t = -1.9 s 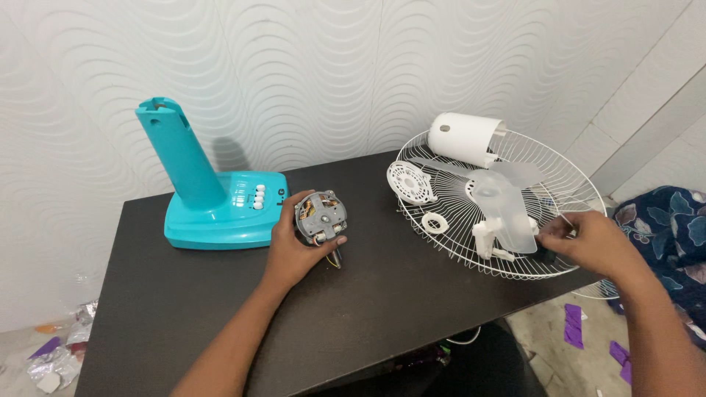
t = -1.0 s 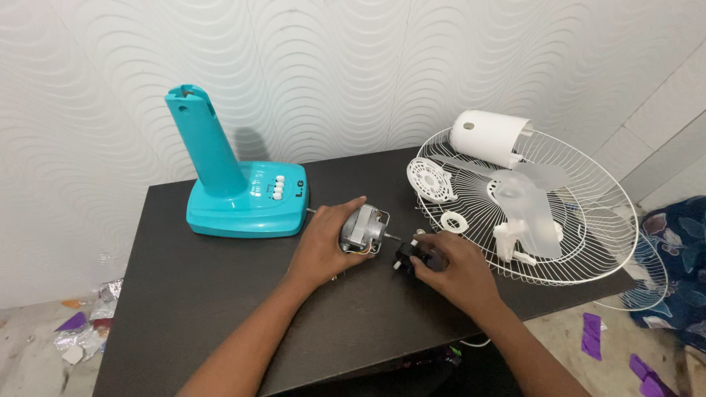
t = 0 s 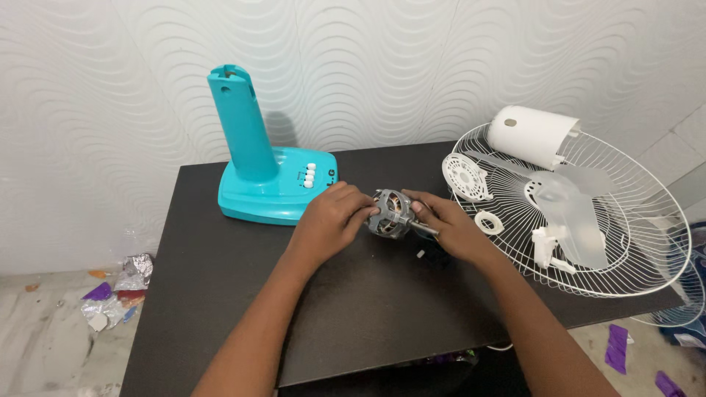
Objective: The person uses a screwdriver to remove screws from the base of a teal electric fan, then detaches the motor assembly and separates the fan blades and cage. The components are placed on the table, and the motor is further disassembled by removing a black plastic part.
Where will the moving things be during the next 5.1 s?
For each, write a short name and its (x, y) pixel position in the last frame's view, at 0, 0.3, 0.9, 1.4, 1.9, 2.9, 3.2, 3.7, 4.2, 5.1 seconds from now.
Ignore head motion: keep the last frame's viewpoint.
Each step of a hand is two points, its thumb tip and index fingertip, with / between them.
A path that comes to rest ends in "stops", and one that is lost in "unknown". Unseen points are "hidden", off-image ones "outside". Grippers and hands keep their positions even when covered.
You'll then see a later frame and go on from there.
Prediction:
grey metal fan motor: (390, 214) (394, 216) (385, 215) (384, 211) (386, 212) (385, 213) (382, 208) (378, 206) (376, 206) (389, 202)
black plastic gearbox with white pin: (434, 247) (434, 247) (428, 255) (423, 264) (419, 262) (437, 221) (426, 236) (412, 245) stops
left hand: (375, 212)/(371, 207) (379, 212)/(372, 206) (378, 208)/(379, 188) (376, 202)/(371, 181) (381, 204)/(376, 183) (377, 202)/(376, 180) (359, 188)/(351, 161) (346, 176)/(341, 163) (306, 164)/(332, 157) (397, 245)/(379, 168)
right hand: (412, 205)/(404, 194) (429, 202)/(417, 197) (410, 239)/(410, 193) (429, 271)/(424, 238) (422, 278)/(422, 248) (441, 244)/(445, 203) (428, 258)/(428, 219) (400, 240)/(411, 192) (371, 229)/(378, 175) (412, 170)/(384, 211)

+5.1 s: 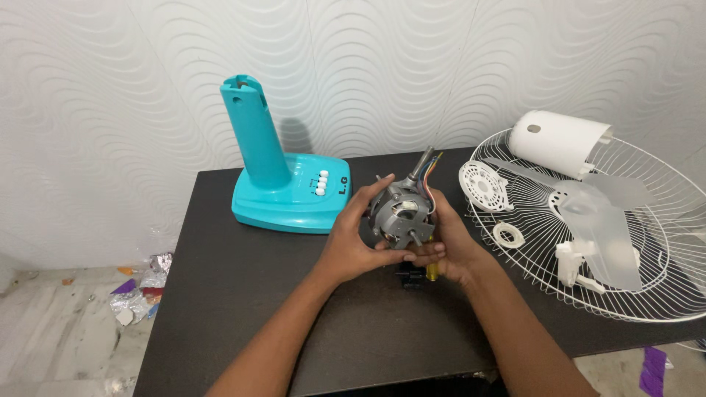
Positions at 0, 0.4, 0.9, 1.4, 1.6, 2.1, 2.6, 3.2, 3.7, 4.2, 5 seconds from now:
grey metal fan motor: (402, 215) (385, 207) (382, 207) (378, 209) (381, 212) (383, 220) (388, 220) (387, 221) (387, 217) (385, 218) (392, 218)
black plastic gearbox with white pin: (411, 275) (411, 275) (420, 285) (455, 247) (444, 248) (390, 250) (395, 255) (393, 247) (373, 238) (375, 240) (398, 248)
yellow-handled screwdriver: (432, 270) (446, 275) (463, 280) (480, 286) (472, 280) hidden hidden hidden hidden hidden hidden
left hand: (409, 260)/(390, 179) (402, 240)/(375, 176) (401, 234)/(373, 178) (403, 232)/(368, 182) (408, 236)/(373, 185) (413, 246)/(383, 191) (413, 252)/(386, 193) (416, 255)/(393, 194) (407, 246)/(391, 189) (410, 248)/(392, 190) (412, 254)/(388, 190)
right hand: (425, 182)/(396, 224) (426, 195)/(411, 224) (425, 293)/(426, 250) (485, 228)/(447, 229) (448, 242)/(456, 206) (426, 243)/(421, 203) (437, 248)/(429, 227) (429, 249)/(428, 215) (416, 236)/(423, 207) (421, 239)/(429, 210) (432, 254)/(446, 232)

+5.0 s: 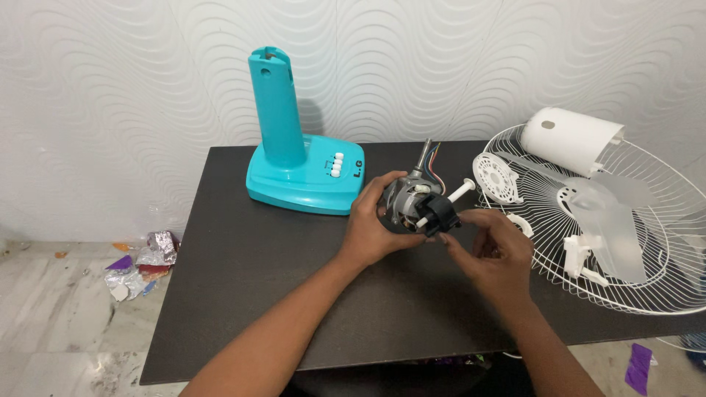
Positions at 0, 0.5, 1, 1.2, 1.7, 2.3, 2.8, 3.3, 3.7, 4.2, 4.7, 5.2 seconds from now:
grey metal fan motor: (407, 202) (406, 203) (408, 207) (409, 207) (410, 205) (406, 205) (407, 206) (413, 211) (409, 224) (402, 223) (400, 218) (409, 211)
black plastic gearbox with white pin: (439, 214) (431, 208) (430, 217) (431, 216) (428, 213) (419, 217) (419, 222) (424, 225) (424, 236) (418, 234) (417, 220) (412, 203)
left hand: (424, 238)/(405, 175) (427, 233)/(408, 176) (426, 242)/(415, 181) (426, 243)/(415, 181) (428, 244)/(407, 180) (425, 238)/(395, 183) (419, 242)/(412, 178) (422, 245)/(419, 187) (432, 255)/(416, 201) (427, 248)/(405, 201) (433, 244)/(396, 197) (434, 237)/(397, 189)
right hand: (444, 238)/(460, 218) (430, 241)/(451, 227) (456, 223)/(422, 202) (454, 223)/(426, 199) (450, 228)/(437, 201) (427, 241)/(427, 209) (424, 242)/(426, 218) (428, 245)/(431, 221) (428, 255)/(430, 226) (429, 254)/(423, 224) (443, 265)/(477, 191) (415, 269)/(445, 205)

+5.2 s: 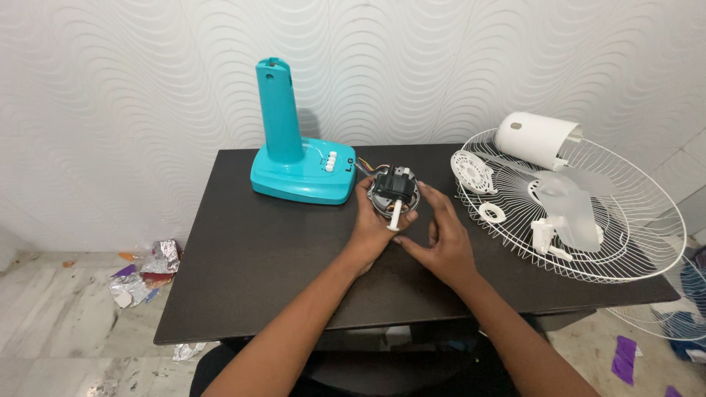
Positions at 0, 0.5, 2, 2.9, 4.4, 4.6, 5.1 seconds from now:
grey metal fan motor: (393, 193) (409, 195) (411, 204) (403, 210) (397, 212) stops
black plastic gearbox with white pin: (395, 186) (417, 185) (421, 199) (413, 211) (408, 206) stops
left hand: (414, 214)/(382, 176) (419, 240)/(391, 178) (411, 238)/(435, 171) (407, 230)/(409, 174) (413, 232)/(400, 181) stops
right hand: (399, 243)/(422, 184) (402, 221)/(430, 179) (409, 227)/(425, 180) (451, 247)/(453, 182) (414, 229)/(405, 183) (414, 230)/(404, 183) (423, 231)/(404, 183)

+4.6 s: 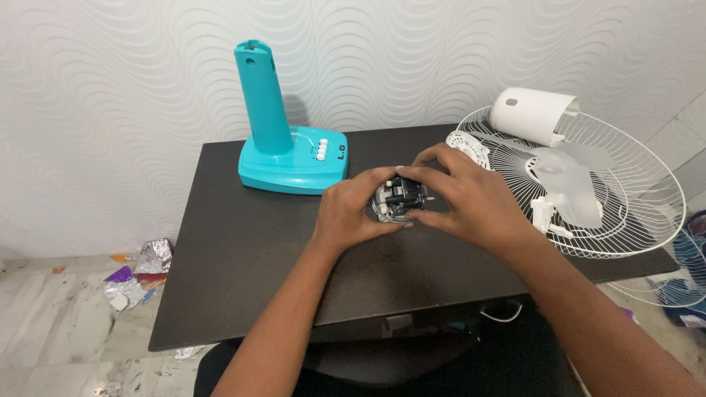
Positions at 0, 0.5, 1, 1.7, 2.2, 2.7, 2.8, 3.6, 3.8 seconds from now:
grey metal fan motor: (394, 202) (396, 202) (398, 200) (382, 185) stops
black plastic gearbox with white pin: (405, 195) (407, 194) (408, 190) (390, 174) stops
yellow-handled screwdriver: hidden hidden hidden (479, 148) (469, 149) (447, 163) (443, 196) (522, 253) (523, 249)
left hand: (412, 220)/(397, 168) (411, 221)/(396, 169) (411, 221)/(395, 171) (398, 206)/(376, 159) stops
right hand: (413, 218)/(400, 170) (423, 219)/(400, 170) (449, 207)/(443, 125) (447, 173)/(451, 172) (442, 178)/(445, 177) (446, 178)/(444, 163) (443, 205)/(451, 197) (486, 232)/(499, 217) (483, 229)/(495, 212)

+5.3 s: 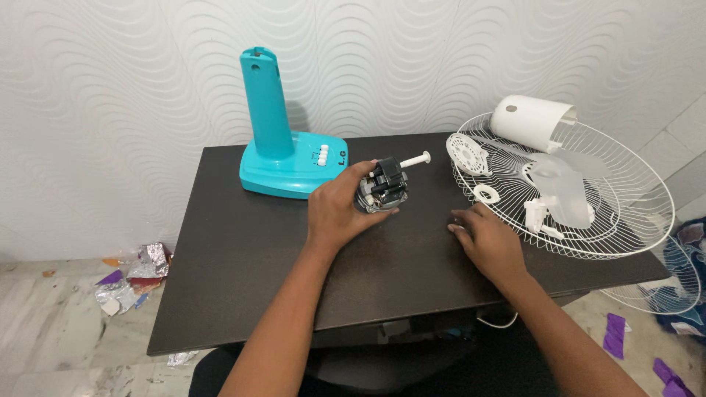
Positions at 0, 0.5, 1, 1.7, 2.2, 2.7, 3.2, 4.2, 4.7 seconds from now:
grey metal fan motor: (381, 190) (381, 190) (381, 192) (382, 194) (384, 193) (389, 195) (391, 194) (391, 197) (394, 200)
black plastic gearbox with white pin: (387, 178) (388, 178) (389, 181) (391, 185) (395, 184) (402, 188) (402, 186) (404, 192) (408, 197)
small metal screw: hidden hidden (446, 219) (424, 212) (402, 212) (395, 211) hidden hidden hidden
left hand: (395, 209)/(373, 163) (394, 209)/(374, 164) (395, 209)/(375, 165) (394, 212)/(376, 169) (393, 208)/(378, 168) (397, 212)/(386, 170) (394, 217)/(385, 169) (392, 219)/(389, 173) (394, 222)/(393, 177)
right hand: (452, 229)/(457, 215) (450, 227)/(450, 211) (447, 226)/(449, 216) (429, 219)/(427, 211) (408, 216)/(408, 209) (403, 217)/(403, 208) (406, 225)/(414, 210) (435, 240)/(432, 219) (432, 242)/(431, 223)

